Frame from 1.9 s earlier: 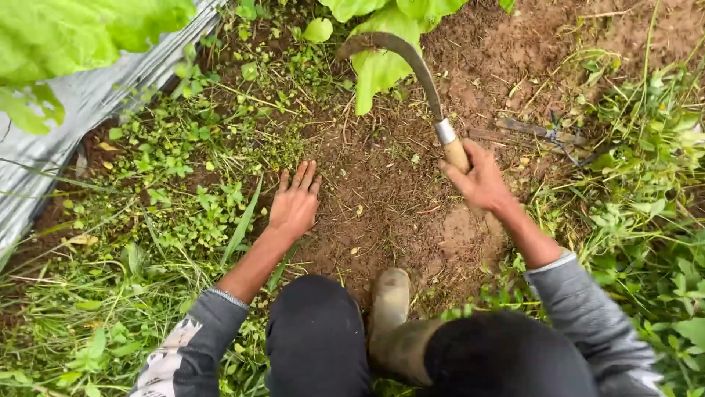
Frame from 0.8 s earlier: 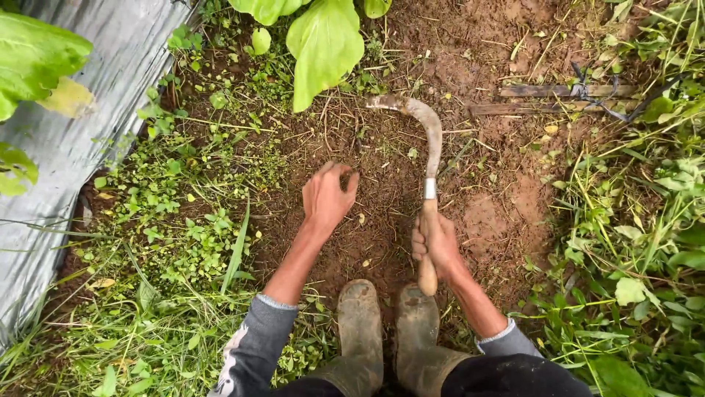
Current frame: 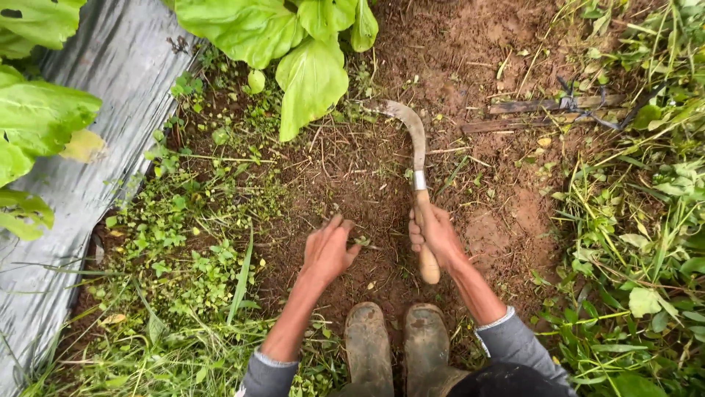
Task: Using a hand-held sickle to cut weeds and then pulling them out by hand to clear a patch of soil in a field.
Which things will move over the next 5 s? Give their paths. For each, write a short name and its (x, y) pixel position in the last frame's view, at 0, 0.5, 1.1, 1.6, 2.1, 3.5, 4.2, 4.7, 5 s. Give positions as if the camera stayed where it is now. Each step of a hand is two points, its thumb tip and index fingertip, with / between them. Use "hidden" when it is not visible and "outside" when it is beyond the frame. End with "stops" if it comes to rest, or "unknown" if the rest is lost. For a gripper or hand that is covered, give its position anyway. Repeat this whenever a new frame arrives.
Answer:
sickle with wooden handle: (419, 171) (424, 142) (419, 138) (398, 165) (384, 164) (348, 210) (356, 174) (354, 189) (335, 205)
left hand: (355, 249)/(352, 230) (337, 232)/(332, 215) (342, 231)/(332, 214) (340, 228)/(330, 214) (339, 229)/(331, 217) (306, 227)/(293, 216) (299, 229)/(282, 215) (299, 233)/(281, 216) (291, 242)/(270, 226)
right hand: (422, 198)/(411, 218) (417, 167)/(402, 184) (409, 163)/(395, 179) (397, 191)/(387, 209) (379, 191)/(372, 209) (353, 237)/(353, 260) (356, 200)/(354, 222) (351, 214)/(349, 236) (334, 230)/(335, 251)

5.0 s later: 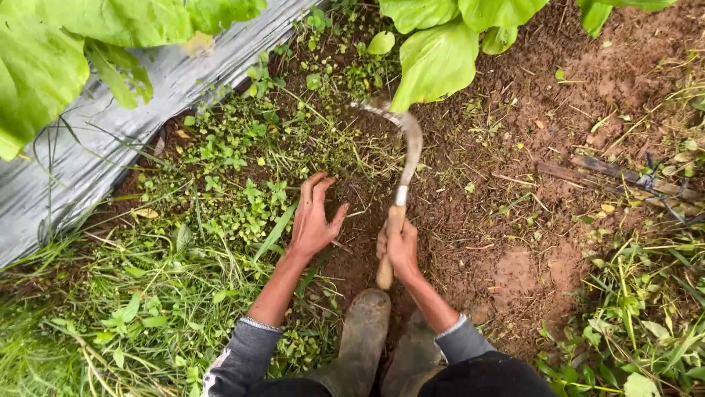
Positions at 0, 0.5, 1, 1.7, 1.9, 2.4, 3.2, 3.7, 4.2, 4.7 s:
sickle with wooden handle: (404, 186) (388, 156) (375, 184) (383, 183) (404, 184) (401, 183) (466, 195) (424, 226) (519, 182) (460, 189)
left hand: (347, 204)/(335, 182) (337, 213)/(326, 191) (332, 212)/(320, 191) (328, 214)/(316, 194) (328, 209)/(317, 189) (334, 206)/(322, 187) (364, 209)/(371, 208) (375, 206)/(386, 207) (368, 201)/(388, 192) (375, 196)/(396, 183)
right hand: (394, 209)/(386, 229) (379, 180)/(369, 198) (371, 210)/(369, 231) (381, 208)/(378, 231) (403, 209)/(400, 231) (402, 210)/(398, 233) (457, 220)/(443, 239) (434, 254)/(432, 274) (513, 202)/(489, 214) (460, 213)/(442, 231)

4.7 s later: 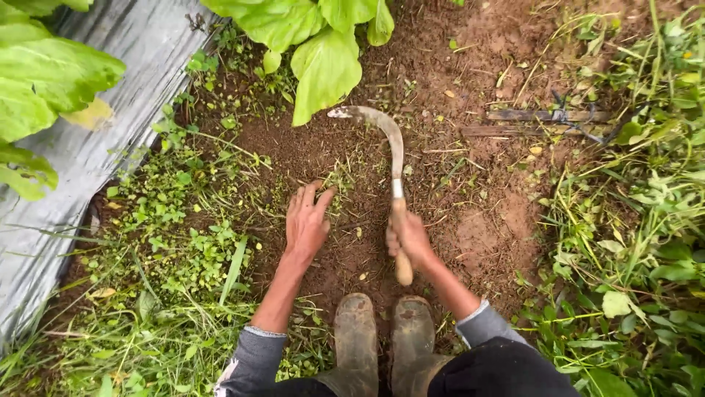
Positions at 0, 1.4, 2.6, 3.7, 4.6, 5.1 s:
sickle with wooden handle: (397, 180) (428, 160) stops
large leafy green vegetable plant: (314, 31) outside outside outside outside outside
thin long-stemmed weed: hidden hidden hidden (268, 118) (298, 79) (278, 41)
left hand: (320, 211)/(334, 193) (292, 204)/(286, 179) (342, 26)/outside (308, 39)/(308, 54) (382, 24)/outside (362, 23)/(362, 55)
right hand: (398, 203)/(388, 224) (313, 111)/(297, 104) outside outside outside outside

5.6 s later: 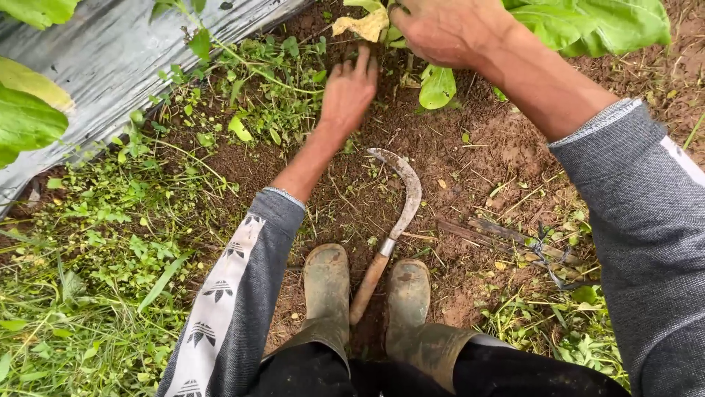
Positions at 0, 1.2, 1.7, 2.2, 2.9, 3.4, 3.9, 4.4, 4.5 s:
large leafy green vegetable plant: (573, 22) hidden hidden (540, 22) (486, 30) (464, 28) (440, 38) (457, 14) (473, 2)
thin long-stemmed weed: (259, 73) (248, 99) (255, 98) (257, 105) (220, 196) (228, 242) (316, 240) stops
small broad-leaved weed sprig: hidden hidden hidden hidden hidden hidden (260, 165) (250, 182) (249, 186)
left hand: (349, 80)/(375, 53) (283, 162)/(274, 157) (320, 159)/(302, 148) (311, 139)/(304, 129) (263, 246)/(265, 249) (233, 303)/(246, 302) (278, 209)/(295, 168) (237, 239)/(245, 248) (237, 246)/(241, 264)

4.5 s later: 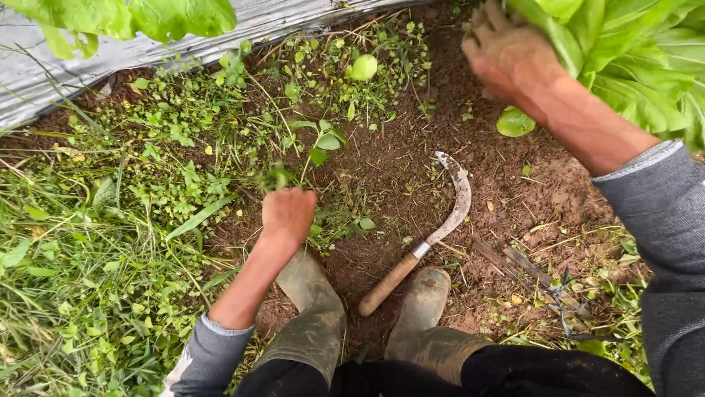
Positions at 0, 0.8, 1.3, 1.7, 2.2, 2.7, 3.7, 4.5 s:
large leafy green vegetable plant: (611, 50) (657, 39) (653, 45) (664, 64) (654, 58) (662, 58) (646, 70) (587, 77)
tall leafy weed with thick stem: hidden hidden hidden hidden outside outside (367, 89) (251, 129)
left hand: (291, 205)/(291, 223) (438, 17)/(447, 7) outside outside/(504, 5) outside/(489, 7) (454, 33)/(463, 48) (398, 193)/(393, 222) (344, 215)/(333, 208)
right hand: (490, 88)/(476, 41) (525, 34)/(512, 5) (527, 60)/(527, 27) (525, 64)/(530, 22) (524, 63)/(535, 29) (549, 25)/(538, 2) (509, 65)/(526, 32) (447, 125)/(464, 123)

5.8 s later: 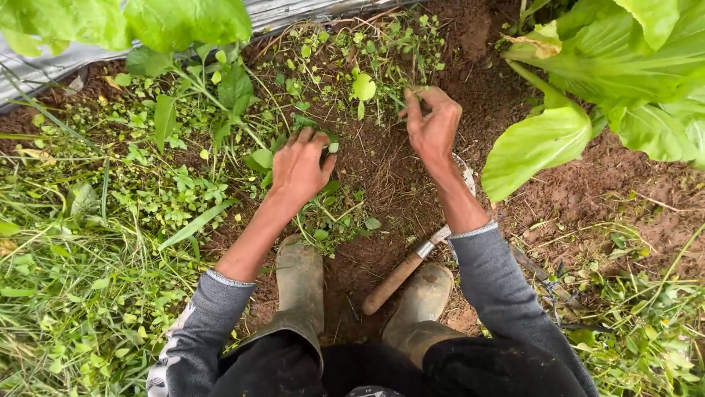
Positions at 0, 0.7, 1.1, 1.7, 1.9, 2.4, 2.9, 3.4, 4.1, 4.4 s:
small tuft of weeds: (408, 99) (405, 88) (397, 107) (398, 61) (407, 51) (413, 49) (411, 161) hidden hidden hidden
left hand: (329, 159)/(328, 146) (334, 156)/(330, 141) (331, 152)/(325, 142) (330, 155)/(330, 145) (332, 146)/(333, 136) (341, 91)/(347, 69) (327, 110)/(332, 108) (352, 109)/(350, 95) (346, 169)/(338, 170) (346, 112)/(347, 100)
right hand: (407, 92)/(402, 92) (404, 83)/(404, 100) (398, 122)/(398, 142) (389, 67)/(391, 63) (399, 56)/(397, 55) (408, 59)/(405, 52) (407, 178)/(408, 176) (378, 108)/(384, 94) (402, 153)/(396, 153) (394, 94)/(397, 88)

